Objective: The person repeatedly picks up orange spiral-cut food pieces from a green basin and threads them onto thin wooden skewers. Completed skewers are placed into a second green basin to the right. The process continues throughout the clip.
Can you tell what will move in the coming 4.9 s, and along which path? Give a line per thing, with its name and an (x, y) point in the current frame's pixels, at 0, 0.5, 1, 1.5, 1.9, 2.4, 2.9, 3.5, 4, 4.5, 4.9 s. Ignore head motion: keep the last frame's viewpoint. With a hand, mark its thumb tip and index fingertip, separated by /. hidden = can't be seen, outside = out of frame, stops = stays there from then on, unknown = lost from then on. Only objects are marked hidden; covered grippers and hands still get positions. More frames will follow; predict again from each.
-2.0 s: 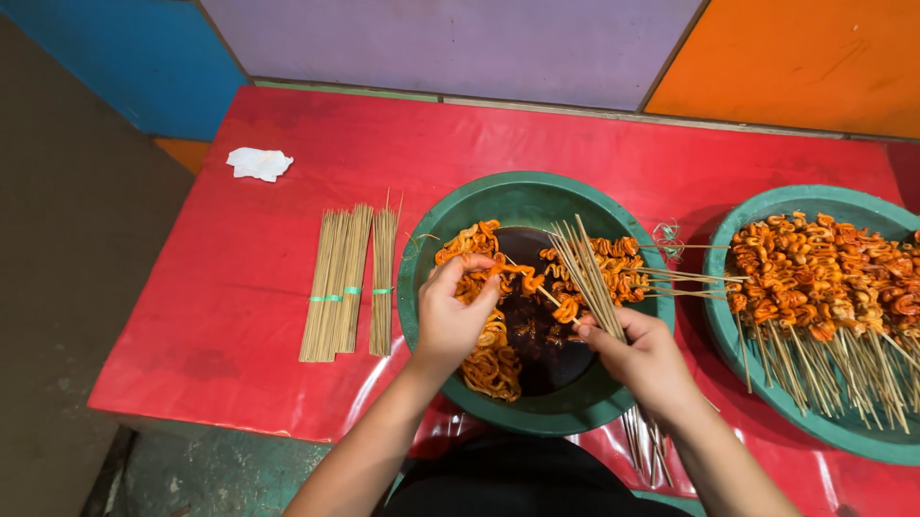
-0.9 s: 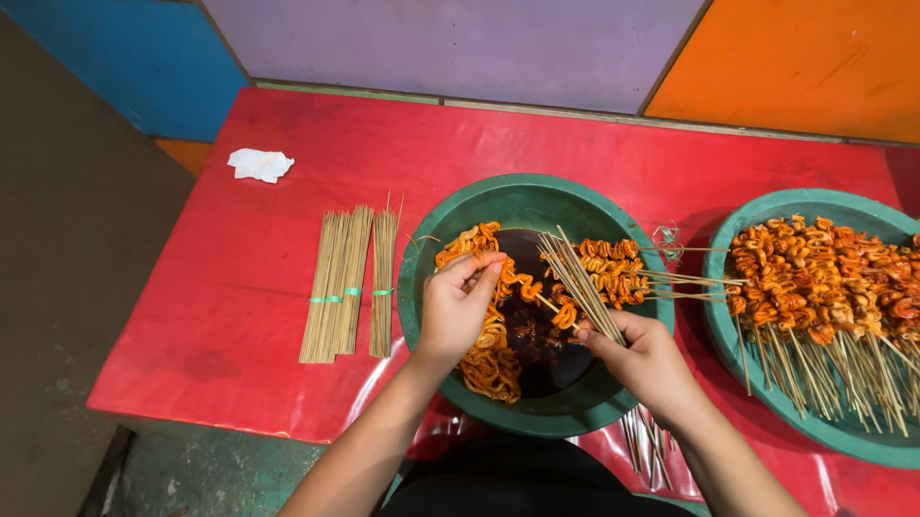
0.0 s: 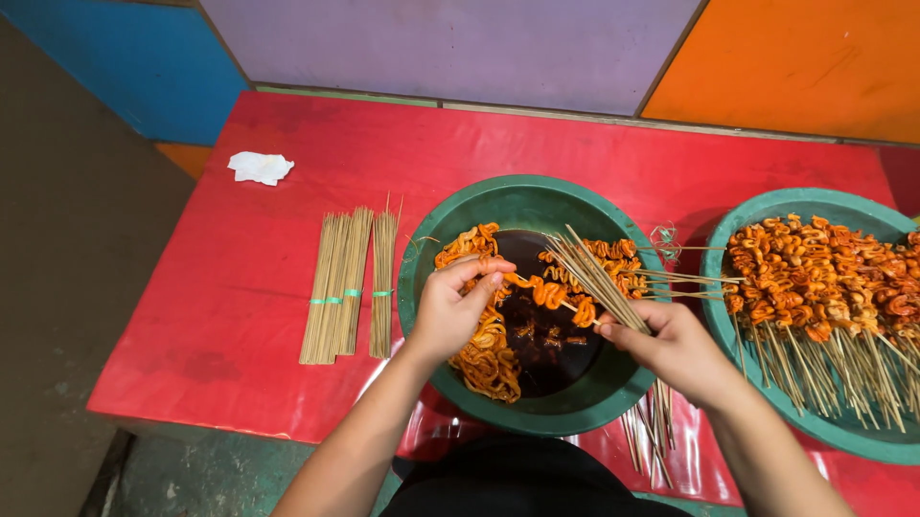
handful of bare wooden skewers: (615, 303) (608, 303) (597, 302) (598, 300) (616, 308) (602, 306) (593, 303) (620, 305) (597, 304) (581, 303) (598, 287)
wooden skewer with orange food: (565, 302) (556, 303) (550, 302) (552, 299) (562, 308) (549, 304) (545, 297) (559, 308) (541, 298) (546, 304) (556, 284)
left hand: (497, 278)/(508, 270) (508, 275)/(504, 267) (498, 283)/(503, 263) (500, 290)/(498, 280) (500, 276)/(510, 273) (504, 271)/(502, 260) (508, 287)/(515, 266) (498, 282)/(509, 277) (490, 265)/(506, 268) (523, 281)/(533, 286) (502, 259)/(503, 253)
right hand: (604, 331)/(601, 336) (598, 330)/(591, 333) (589, 335)/(580, 337) (589, 331)/(582, 332) (606, 339)/(599, 339) (592, 337)/(585, 339) (579, 335)/(574, 337) (618, 338)/(607, 337) (587, 335)/(583, 336) (566, 327)/(566, 330) (582, 316)/(585, 320)

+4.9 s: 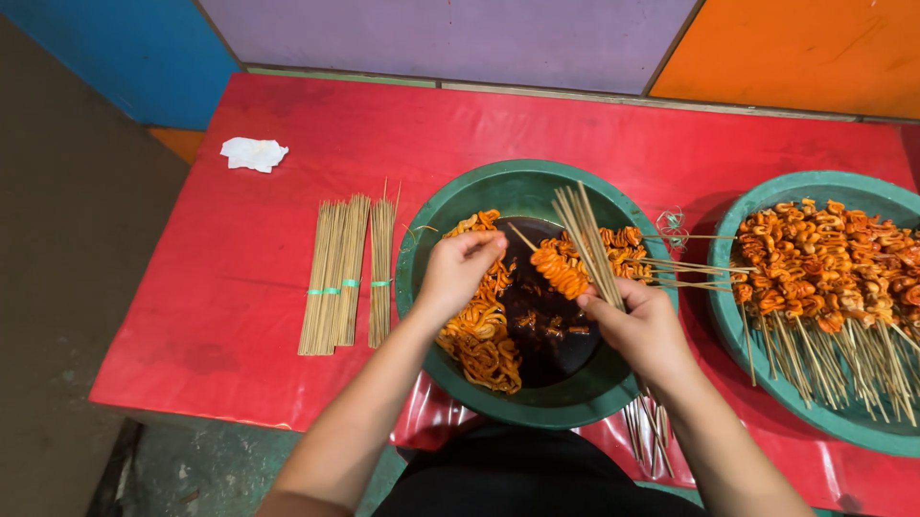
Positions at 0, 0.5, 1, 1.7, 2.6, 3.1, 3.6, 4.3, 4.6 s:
handful of bare wooden skewers: (601, 271) (622, 280) (600, 270) (588, 272) (592, 302) (593, 301) (588, 299) (588, 294) (603, 293)
wooden skewer with orange food: (558, 269) (581, 278) (564, 262) (555, 263) (555, 294) (554, 295) (549, 295) (550, 294) (562, 294)
orange spiral food strip: hidden hidden (534, 276) (545, 290) (516, 263) (503, 245) (497, 243) (512, 255) (519, 257)
left hand: (502, 243)/(504, 236) (498, 274)/(505, 272) (540, 274)/(537, 274) (550, 299)/(554, 296) (511, 251)/(516, 243) (505, 248)/(509, 234) (495, 243)/(496, 230) (512, 260)/(519, 243) (511, 267)/(510, 254)
right hand: (583, 301)/(586, 305) (604, 304)/(605, 314) (574, 300)/(580, 304) (563, 304)/(566, 305) (577, 323)/(577, 334) (579, 324)/(579, 337) (574, 325)/(574, 337) (571, 322)/(572, 334) (590, 320)/(585, 333)

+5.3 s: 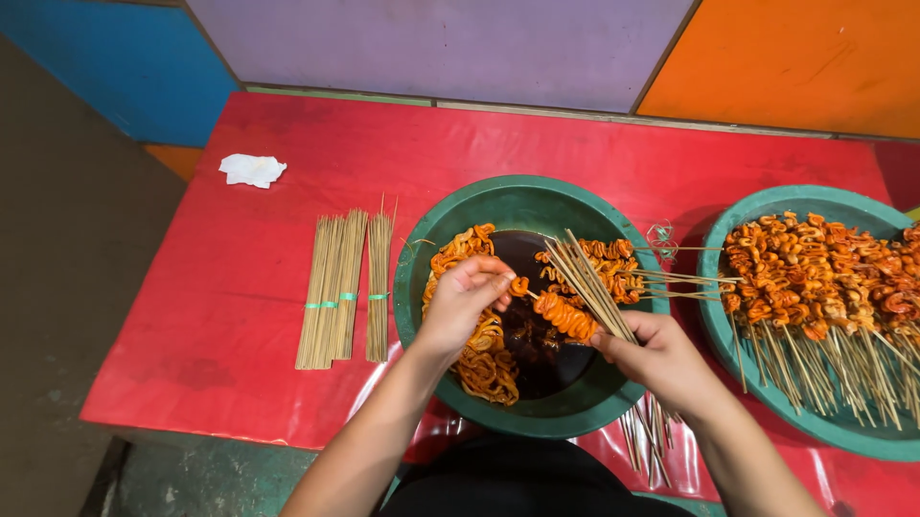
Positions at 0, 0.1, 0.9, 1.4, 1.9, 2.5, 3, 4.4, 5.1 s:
handful of bare wooden skewers: (604, 309) (602, 308) (587, 313) (606, 313) (603, 307) (580, 298) (576, 301) (655, 256) (619, 290)
wooden skewer with orange food: (562, 314) (562, 314) (551, 314) (565, 317) (559, 310) (538, 296) (508, 269) (588, 261) (587, 251)
orange spiral food strip: (516, 286) (516, 284) (512, 279) (523, 289) (518, 284) (504, 267) (482, 243) hidden hidden
left hand: (506, 277)/(510, 273) (504, 273)/(506, 273) (503, 285)/(510, 270) (501, 284)/(508, 277) (500, 267)/(506, 258) (518, 282)/(504, 252) (519, 282)/(480, 248) (453, 271)/(443, 256) (461, 274)/(467, 268)
right hand: (600, 339)/(599, 351) (600, 343)/(591, 345) (578, 343)/(578, 358) (601, 345)/(602, 358) (597, 338)/(595, 345) (569, 328)/(569, 337) (559, 327)/(559, 332) (641, 258)/(637, 255) (605, 292)/(589, 304)

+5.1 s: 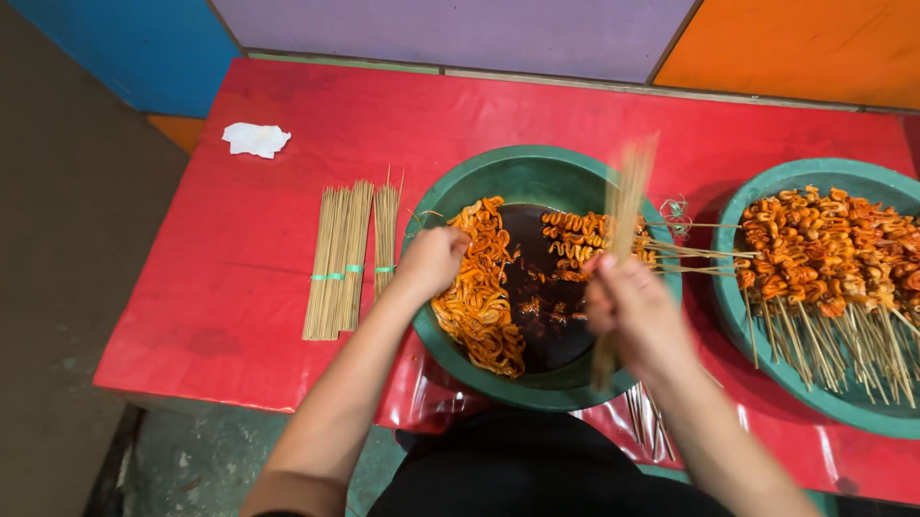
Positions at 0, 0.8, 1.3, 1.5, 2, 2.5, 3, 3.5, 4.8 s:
handful of bare wooden skewers: (621, 258) (571, 258) (537, 256) (549, 246) (539, 258) (582, 285) (593, 293) (588, 294) (575, 271)
wooden skewer with orange food: hidden (540, 239) (503, 239) (510, 245) (528, 259) (547, 274) (550, 283) (549, 286) (537, 271)
orange spiral food strip: hidden (482, 245) (510, 271) (516, 261) (530, 279) (512, 258) (515, 255) (515, 252) (506, 244)
left hand: (460, 246)/(466, 240) (470, 260)/(462, 250) (506, 275)/(505, 268) (501, 269)/(498, 263) (534, 306)/(534, 280) (510, 256)/(521, 250) (513, 255)/(509, 248) (512, 252)/(510, 246) (507, 256)/(512, 240)
right hand: (606, 261)/(589, 274) (552, 286)/(546, 282) (524, 287)/(523, 286) (538, 280)/(541, 282) (546, 284)/(556, 270) (573, 309)/(574, 316) (577, 318)/(581, 322) (576, 319)/(575, 321) (560, 297)/(565, 308)

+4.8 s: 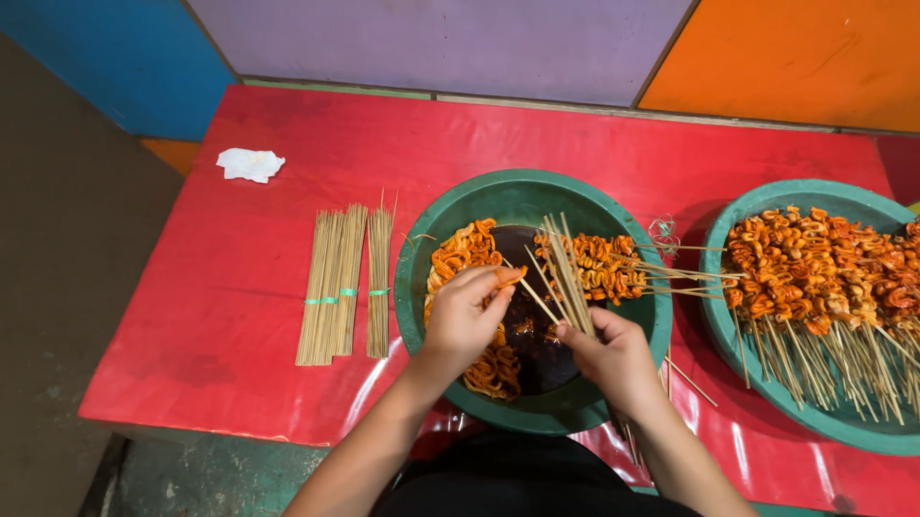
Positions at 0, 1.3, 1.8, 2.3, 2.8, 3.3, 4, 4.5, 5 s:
handful of bare wooden skewers: (576, 302) (588, 301) (580, 292) (601, 301) (587, 295) (581, 290) (599, 300) (589, 295) (584, 291)
orange spiral food strip: (509, 276) (517, 283) (517, 279) (528, 290) (521, 278) (525, 281) (536, 295) (531, 284) (529, 275)
left hand: (511, 289)/(516, 273) (494, 271)/(504, 263) (507, 295)/(509, 275) (495, 277)/(507, 268) (493, 267)/(495, 253) (506, 291)/(515, 273) (499, 279)/(511, 270) (497, 272)/(501, 253) (506, 277)/(510, 256)
right hand: (562, 328)/(567, 339) (584, 332)/(583, 335) (568, 327)/(566, 328) (596, 331)/(598, 332) (580, 327)/(579, 322) (573, 323)/(572, 326) (595, 331)/(597, 332) (584, 331)/(585, 331) (572, 323)/(576, 323)

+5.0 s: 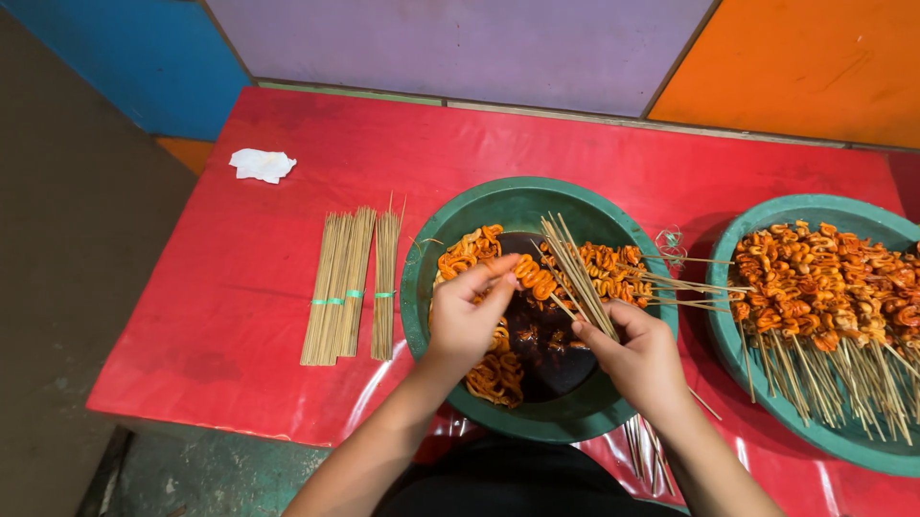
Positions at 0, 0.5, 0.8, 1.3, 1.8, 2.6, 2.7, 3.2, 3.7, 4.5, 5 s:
handful of bare wooden skewers: (588, 294) (565, 286) (564, 275) (569, 295) (565, 295) (570, 299) (569, 298) (577, 297) (588, 307) (573, 297) (589, 312)
wooden skewer with orange food: (545, 287) (532, 286) (536, 287) (541, 297) (540, 301) (543, 303) (542, 303) (547, 304) (562, 321) (547, 308) (562, 324)
orange spiral food strip: (533, 277) (531, 285) (536, 287) (541, 297) (540, 301) (543, 303) (543, 303) (548, 304) (564, 322) (549, 309) (565, 327)
orange spiral food strip: hidden hidden hidden hidden (498, 290) (496, 265) (495, 265) (503, 277) (515, 299) (511, 285) (518, 304)
left hand: (511, 278)/(515, 257) (517, 267)/(526, 275) (519, 269)/(526, 276) (469, 338)/(468, 331) (491, 280)/(493, 263) (491, 265)/(500, 249) (497, 261)/(503, 244) (496, 279)/(495, 266) (501, 292)/(514, 285) (503, 296)/(508, 280) (490, 292)/(505, 285)
right hand: (576, 326)/(579, 326) (556, 313)/(563, 321) (552, 307)/(557, 315) (559, 321)/(559, 325) (560, 322)/(564, 334) (564, 325)/(565, 331) (564, 324)/(565, 332) (571, 326)/(570, 331) (593, 338)/(590, 342) (572, 331)/(569, 330) (593, 345)/(587, 344)

